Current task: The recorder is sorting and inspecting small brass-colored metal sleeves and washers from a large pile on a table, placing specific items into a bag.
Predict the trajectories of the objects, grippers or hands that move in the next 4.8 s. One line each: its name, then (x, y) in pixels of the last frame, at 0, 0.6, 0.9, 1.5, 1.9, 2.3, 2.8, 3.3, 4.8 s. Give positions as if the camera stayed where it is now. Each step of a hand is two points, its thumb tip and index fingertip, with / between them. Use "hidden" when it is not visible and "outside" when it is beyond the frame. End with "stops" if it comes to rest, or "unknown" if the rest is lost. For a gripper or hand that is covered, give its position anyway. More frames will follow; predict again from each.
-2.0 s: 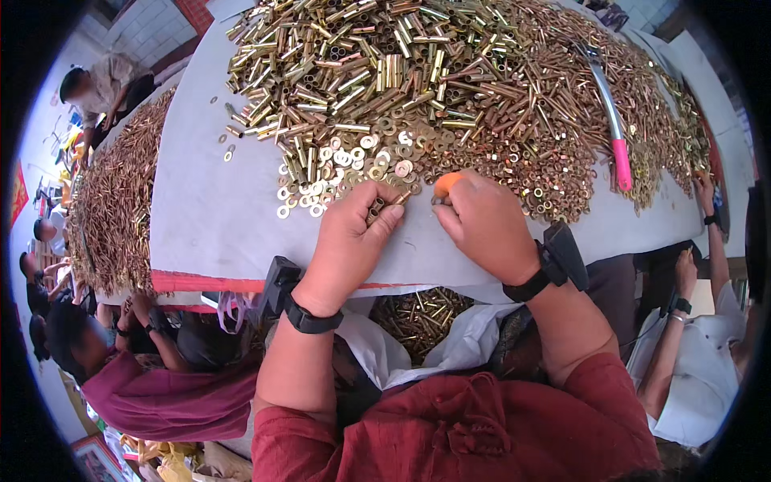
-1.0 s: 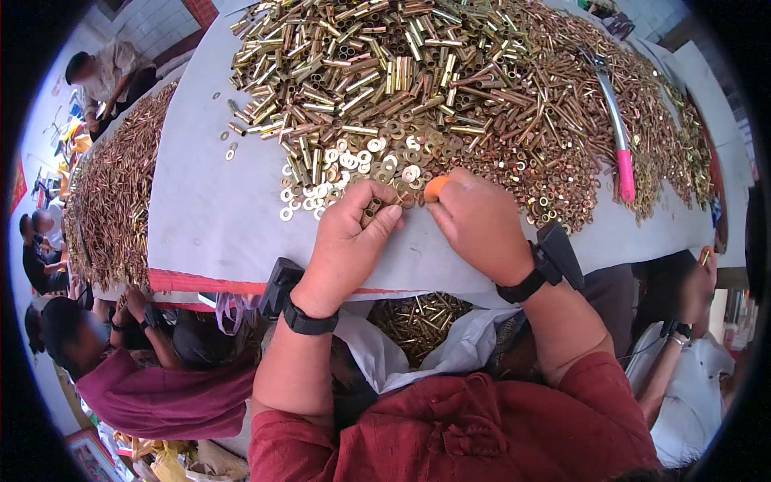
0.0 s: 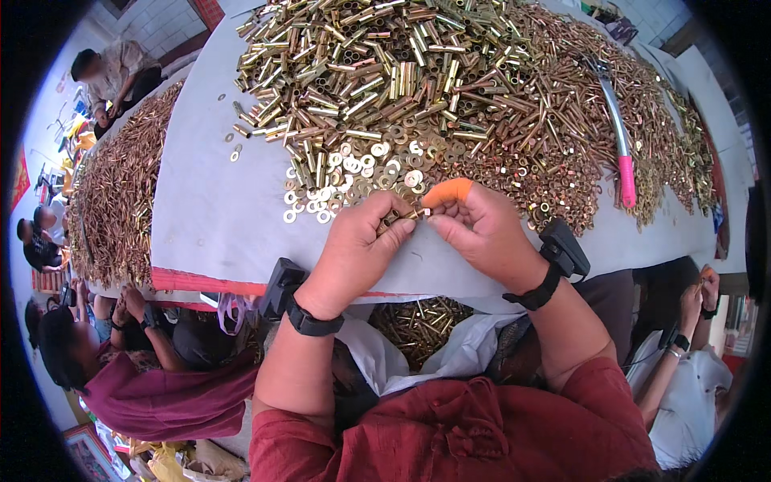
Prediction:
bunch of brass sleeves: (388, 222) (385, 228) (389, 220) (409, 214) (419, 206) (419, 210) (412, 206) (405, 196) (415, 212)
brass sleeve anchor bolt: (412, 214) (412, 221) (416, 215) (428, 210) (438, 206) (440, 209) (434, 205) (423, 188) (435, 208)
left hand: (411, 223)/(406, 218) (407, 230)/(405, 224) (411, 226)/(409, 220) (425, 218)/(419, 205) (434, 215)/(426, 208) (436, 218)/(428, 210) (431, 212)/(425, 209) (424, 199)/(420, 197) (434, 215)/(426, 209)
right hand: (438, 220)/(432, 202) (432, 228)/(428, 210) (430, 219)/(428, 204) (443, 212)/(441, 194) (452, 206)/(448, 194) (449, 195)/(450, 193) (446, 192)/(446, 185) (457, 185)/(446, 187) (446, 200)/(448, 198)

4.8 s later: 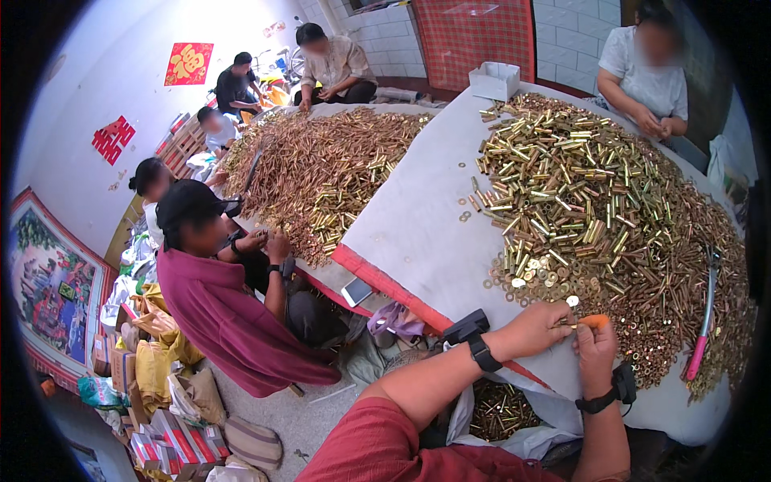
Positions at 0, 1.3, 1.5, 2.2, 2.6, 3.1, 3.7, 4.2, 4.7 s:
bunch of brass sleeves: (559, 323) (548, 307) (542, 305) (546, 325) (542, 303) (544, 302) (550, 317) stops
left hand: (569, 331)/(566, 325) (559, 318)/(564, 297) (555, 318)/(557, 301) (559, 338)/(557, 331) (558, 312)/(561, 305) (559, 312)/(561, 304) (564, 329)/(564, 321) stops
right hand: (580, 324)/(581, 324) (544, 351)/(544, 343) (613, 303)/(616, 289) (569, 326)/(575, 316) (615, 307)/(619, 299) (615, 313)/(618, 306) (596, 310)/(607, 288) (594, 312)/(607, 294) (590, 320)/(600, 304)

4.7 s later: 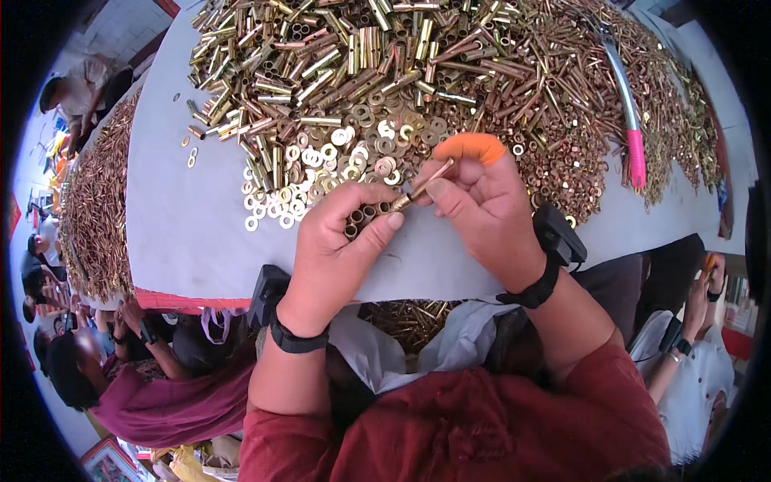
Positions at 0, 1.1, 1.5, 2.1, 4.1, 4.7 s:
bunch of brass sleeves: (365, 217) (325, 204) (312, 211) (360, 223) (357, 221) (348, 213)
brass sleeve anchor bolt: (426, 184) (375, 198) (344, 212) (396, 209) (389, 209) (381, 199)
left hand: (399, 220)/(390, 205) (370, 201)/(369, 185) (313, 178)/(331, 190) (396, 224)/(388, 217) (390, 223)/(378, 214) (382, 212)/(372, 204)
right hand: (434, 186)/(438, 152) (394, 225)/(398, 206) (407, 215)/(415, 195) (418, 206)/(414, 189) (407, 207)/(412, 201) (419, 189)/(405, 190)

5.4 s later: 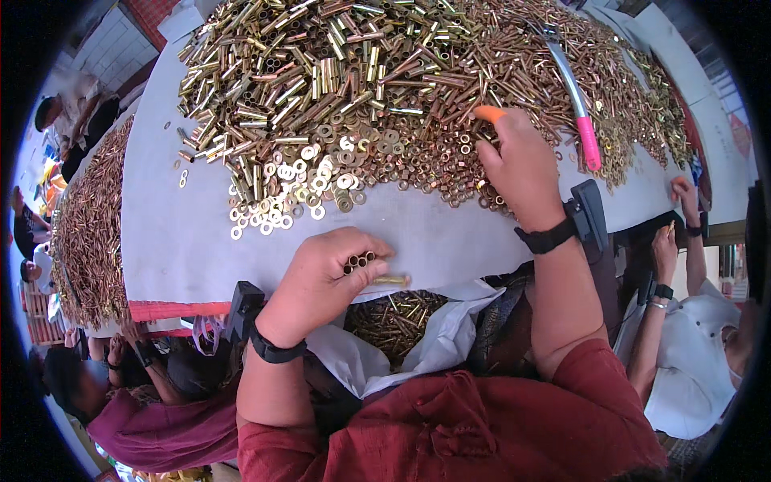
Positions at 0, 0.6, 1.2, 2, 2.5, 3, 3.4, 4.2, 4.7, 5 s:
bunch of brass sleeves: (359, 261) (318, 219) (311, 223) (347, 215) (339, 210) (339, 211) (328, 210) (283, 216) (321, 230) (318, 224)
brass sleeve anchor bolt: hidden (438, 122) (352, 203) (369, 211) (370, 205) (372, 207) (363, 207) (289, 205) (341, 216) (340, 210)
left hand: (379, 260)/(377, 250) (348, 220)/(346, 205) (343, 221)/(340, 205) (353, 221)/(348, 207) (351, 219)/(347, 203) (361, 215)/(352, 198) (357, 211)/(355, 205) (282, 195)/(286, 195) (345, 227)/(340, 225) (342, 222)/(338, 221)
right hand: (477, 138)/(481, 116) (451, 109)/(443, 88) (365, 217)/(361, 188) (384, 221)/(376, 199) (386, 214)/(375, 194) (375, 218)/(368, 187) (382, 228)/(370, 184) (375, 203)/(370, 184) (376, 211)/(384, 196) (368, 207)/(379, 196)

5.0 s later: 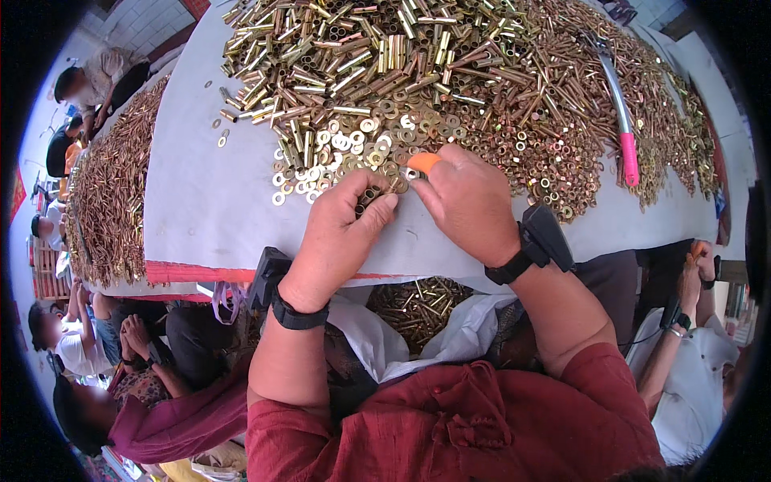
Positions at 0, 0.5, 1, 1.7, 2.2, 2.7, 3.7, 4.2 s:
bunch of brass sleeves: (367, 199) (377, 201) (373, 197) (351, 193) (362, 196) (382, 205) stops
brass sleeve anchor bolt: (393, 187) (405, 189) (401, 184) (379, 179) (388, 182) (410, 196) stops
left hand: (395, 200)/(389, 198) (404, 204)/(399, 194) (401, 200)/(394, 191) (379, 189)/(374, 188) (389, 196)/(381, 192) (405, 209)/(399, 199) stops
right hand: (419, 188)/(432, 179) (419, 192)/(410, 173) (428, 200)/(422, 171) (446, 190)/(447, 173) (447, 187)/(439, 169) (430, 199)/(420, 181) (423, 204)/(419, 190) (422, 202)/(417, 187)

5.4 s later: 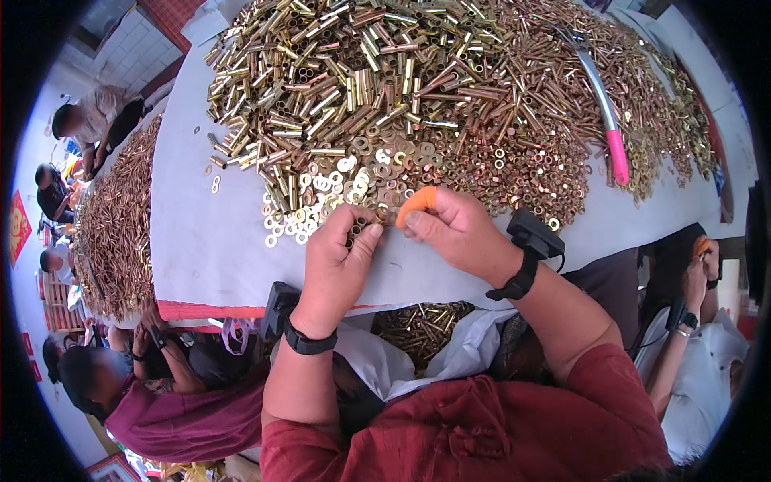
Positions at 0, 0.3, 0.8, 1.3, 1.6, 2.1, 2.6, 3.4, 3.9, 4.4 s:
bunch of brass sleeves: (357, 229) (359, 226) (380, 273) (433, 341) (433, 336) (430, 333) (384, 226) (408, 186) (358, 214) (338, 207)
brass sleeve anchor bolt: (378, 218) (384, 214) (409, 272) (449, 350) (453, 349) hidden hidden hidden hidden hidden
brass sleeve anchor bolt: hidden hidden hidden hidden hidden (479, 122) (399, 217) (471, 163) (399, 207) (370, 212)
small brass hex nut: hidden hidden (417, 275) (455, 355) (458, 352) hidden hidden hidden hidden hidden
left hand: (377, 230)/(373, 226) (377, 227)/(375, 222) (406, 280)/(407, 273) (444, 352)/(450, 341) (448, 352)/(453, 342) (450, 347)/(453, 341) (400, 234)/(390, 208) (424, 186)/(415, 175) (394, 215)/(390, 201) (361, 201)/(362, 197)
right hand: (406, 215)/(398, 213) (410, 222)/(400, 207) (530, 144)/(532, 129) (505, 144)/(510, 127) (468, 162)/(481, 148) (486, 127)/(482, 115) (400, 229)/(397, 211) (486, 175)/(480, 164) (421, 223)/(422, 204) (407, 217)/(416, 202)

